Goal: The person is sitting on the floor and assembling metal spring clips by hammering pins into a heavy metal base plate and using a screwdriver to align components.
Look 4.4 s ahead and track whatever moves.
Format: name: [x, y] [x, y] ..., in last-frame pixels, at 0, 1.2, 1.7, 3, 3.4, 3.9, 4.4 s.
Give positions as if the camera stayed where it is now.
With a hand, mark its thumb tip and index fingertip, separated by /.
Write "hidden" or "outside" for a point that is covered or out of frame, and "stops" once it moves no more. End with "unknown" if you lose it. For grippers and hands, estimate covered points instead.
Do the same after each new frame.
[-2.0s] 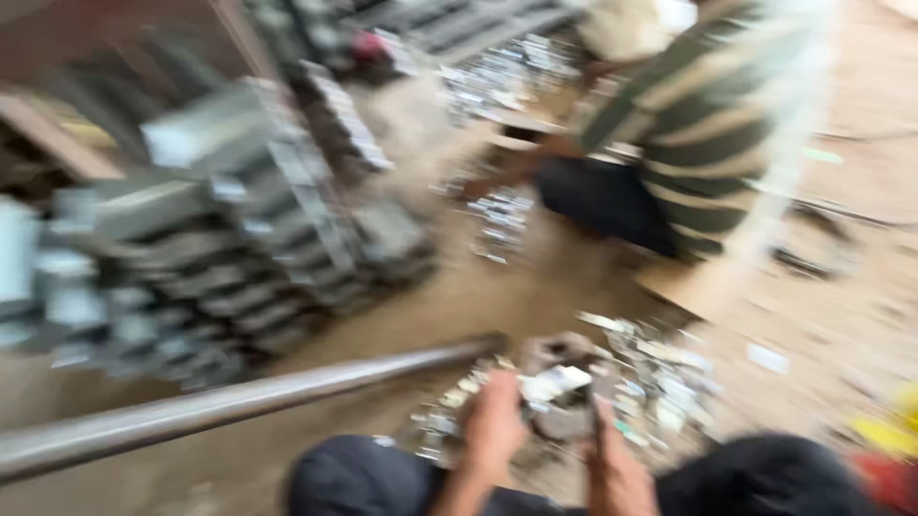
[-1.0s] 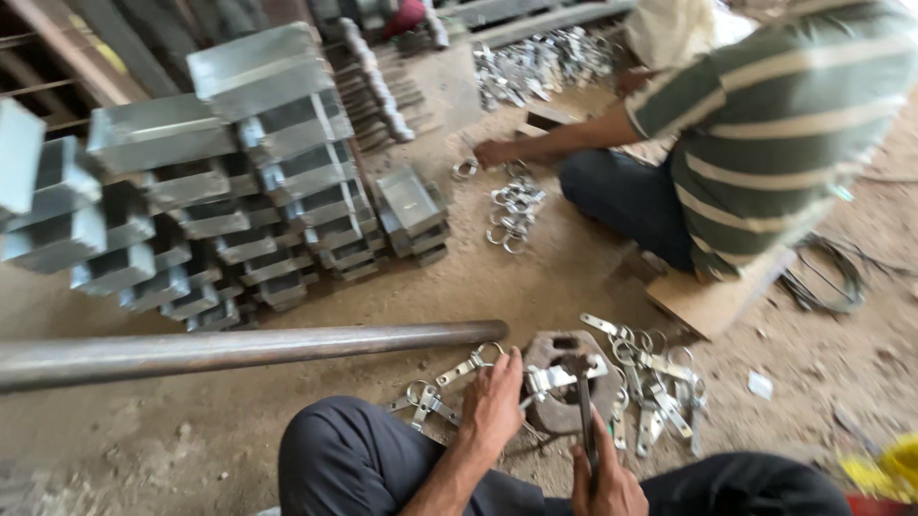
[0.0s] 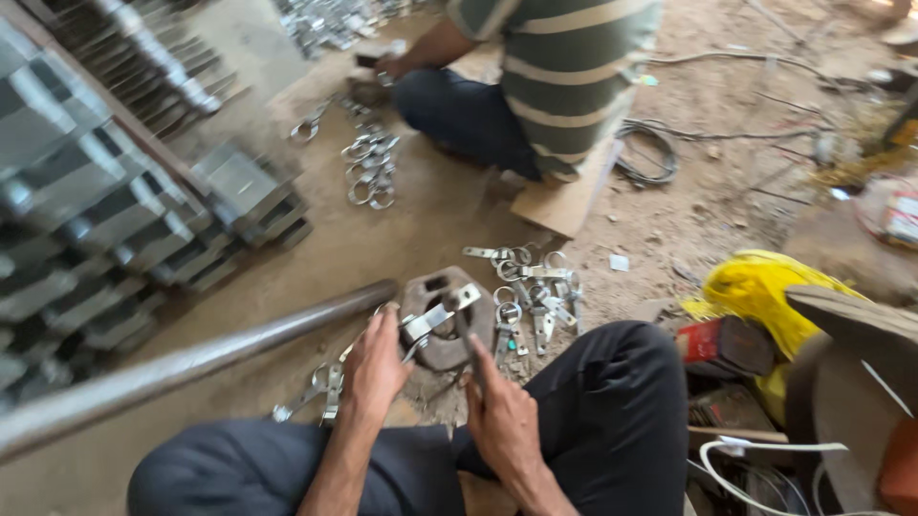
ball-peen hammer: [468, 348] [475, 341] [464, 354] [505, 334] [495, 331] stops
metal strap clip with ring: [430, 317] [434, 324] [433, 329] [428, 329] [418, 324] [450, 319] [420, 321]
left hand: [412, 365]/[391, 307] [392, 348]/[389, 306] [388, 348]/[387, 307] [424, 351]/[392, 337] [413, 341]/[388, 341] [405, 354]/[407, 306] [376, 349]/[378, 308]
right hand: [469, 377]/[478, 337] [462, 367]/[463, 361] [457, 369]/[463, 369] [489, 354]/[488, 350] [482, 356]/[480, 353] [484, 355]/[484, 352] [474, 364]/[477, 359]

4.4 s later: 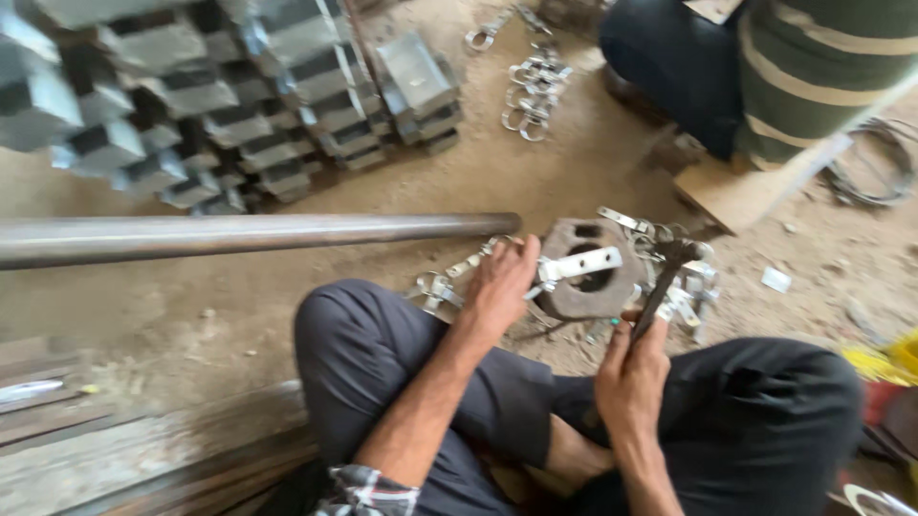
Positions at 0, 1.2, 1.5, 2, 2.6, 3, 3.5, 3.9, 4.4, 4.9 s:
ball-peen hammer: [653, 301] [719, 310] [634, 304] [683, 305] [651, 291] [660, 315] [632, 331] [656, 319] [636, 310] [622, 309]
metal strap clip with ring: [568, 267] [566, 271] [556, 277] [569, 269] [572, 280] [581, 278] [577, 280] [550, 285] [533, 267] [557, 271]
left hand: [515, 280]/[531, 241] [519, 284]/[537, 252] [521, 294]/[539, 256] [530, 297]/[542, 253] [533, 300]/[550, 261] [538, 301]/[553, 265] [537, 303]/[554, 266] [568, 310]/[562, 275] [542, 307]/[533, 251] [534, 304]/[530, 252]
right hand: [622, 326]/[627, 323] [669, 323]/[668, 323] [620, 329]/[625, 325] [651, 327]/[650, 323] [626, 322]/[627, 321] [624, 337]/[628, 339] [617, 341]/[624, 339] [637, 339]/[631, 339] [626, 330]/[623, 335] [603, 326]/[606, 328]

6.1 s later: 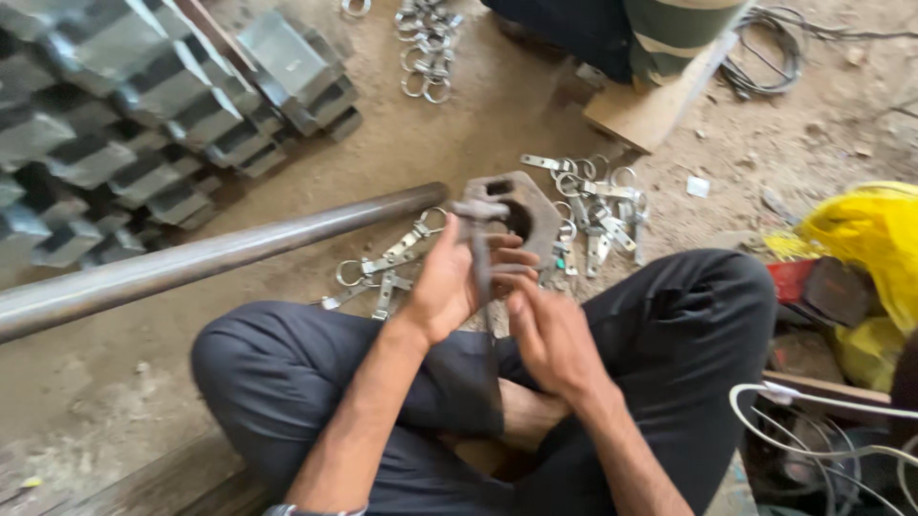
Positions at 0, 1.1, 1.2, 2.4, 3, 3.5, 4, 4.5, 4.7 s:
ball-peen hammer: [482, 272] [439, 218] [438, 216] [429, 246] [423, 242] [404, 249] [397, 240] [601, 170] [633, 166]
metal strap clip with ring: [565, 241] [577, 222] [577, 227] [546, 184] [517, 238] stops
left hand: [461, 223]/[497, 248] [479, 214]/[446, 215] [475, 218]/[443, 219] [447, 209]/[433, 221] [415, 186]/[417, 204] [412, 202]/[415, 216] [373, 179]/[378, 203] [646, 412]/[648, 375] outside/[752, 475]
right hand: [514, 298]/[506, 289] [553, 208]/[569, 209] [557, 215]/[576, 211] [536, 235]/[540, 222] [445, 388]/[437, 353] outside/[390, 500] [463, 409]/[454, 362] [586, 182]/[571, 200] [626, 164]/[608, 180]

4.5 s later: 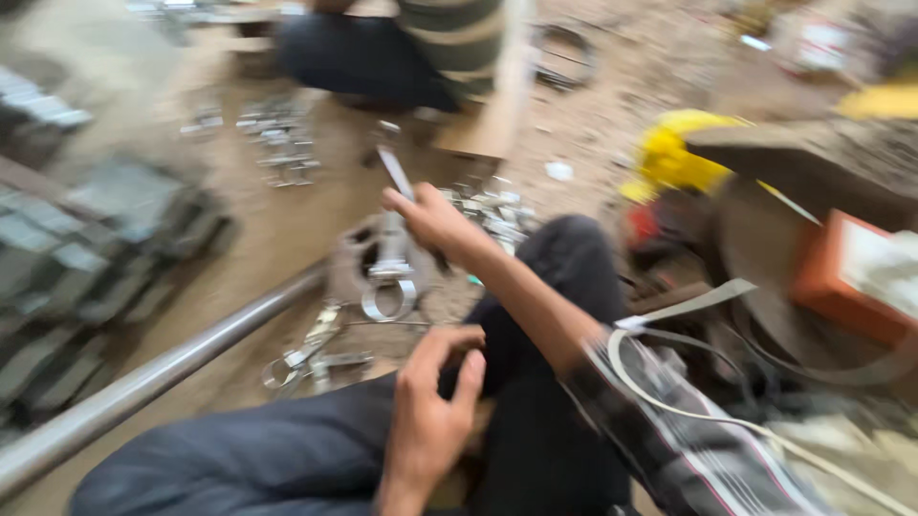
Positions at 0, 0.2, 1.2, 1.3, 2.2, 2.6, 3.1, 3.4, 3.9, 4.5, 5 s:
ball-peen hammer: [403, 186] [440, 171] hidden hidden [398, 250] [435, 200] [480, 158] [408, 225] [401, 231] [445, 214] [441, 224]
metal strap clip with ring: [390, 261] [390, 261] [390, 261] [390, 261] [375, 276] [375, 275] [378, 276] [389, 272] [390, 273] [349, 278] [255, 280]
left hand: [480, 355]/[474, 327] [580, 401]/[559, 359] [580, 416]/[570, 417] [541, 408]/[526, 405] [381, 332]/[368, 333] [380, 331]/[372, 341] [383, 332]/[374, 342] [387, 333]/[376, 342] [390, 333]/[377, 340] [294, 312]/[310, 331] [268, 310]/[282, 319]
right hand: [394, 201]/[395, 220] [433, 172]/[430, 190] [450, 205]/[444, 216] [455, 197]/[447, 205] [410, 282]/[406, 262] [419, 254]/[417, 221] [441, 219]/[442, 219] [410, 254]/[409, 263] [402, 266]/[401, 275] [427, 232]/[440, 239] [404, 235]/[418, 246]

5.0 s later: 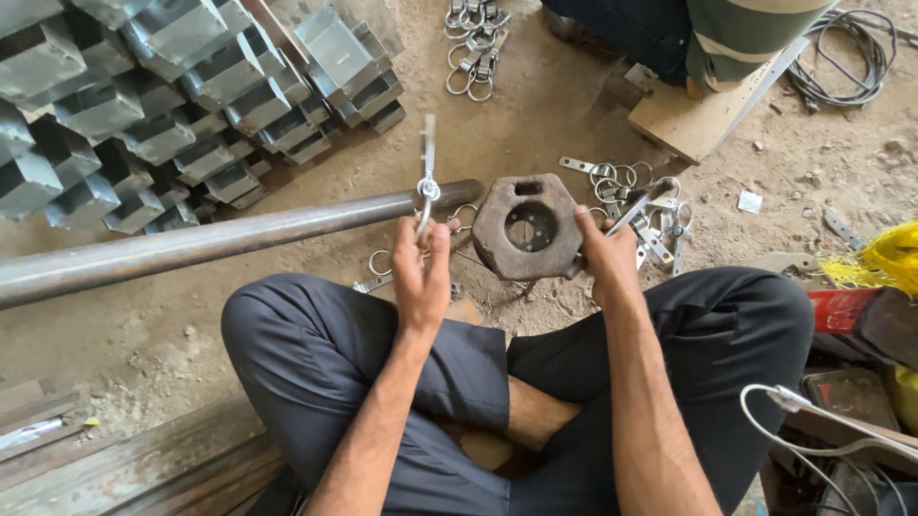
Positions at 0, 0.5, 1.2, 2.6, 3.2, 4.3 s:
ball-peen hammer: [625, 219] [605, 204] [598, 197] [627, 211] [571, 188] [585, 201]
metal strap clip with ring: [427, 183] [454, 214] [455, 215] [518, 233] [500, 232] [522, 237]
left hand: [437, 226]/[442, 238] [482, 243]/[457, 232] [481, 250]/[454, 248] [523, 300]/[507, 301] [526, 289]/[504, 303] [553, 300]/[531, 305]
right hand: [582, 211]/[587, 228] [555, 218]/[587, 226] [550, 219]/[582, 224] [605, 218]/[600, 219] [568, 234]/[584, 177] [571, 244]/[585, 190]

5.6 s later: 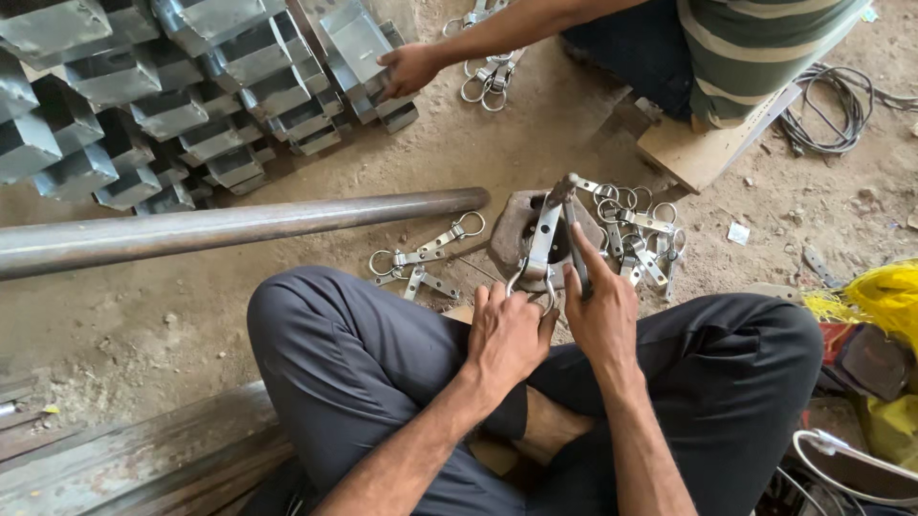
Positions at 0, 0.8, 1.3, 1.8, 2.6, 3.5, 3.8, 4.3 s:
ball-peen hammer: [572, 236] [578, 226] [575, 227] [635, 232] [579, 247] [569, 252] stops
right hand: [567, 263]/[578, 219] [573, 258]/[590, 211] [569, 259]/[584, 215] [618, 269]/[645, 236] [572, 283]/[596, 231] [565, 284]/[578, 253] stops

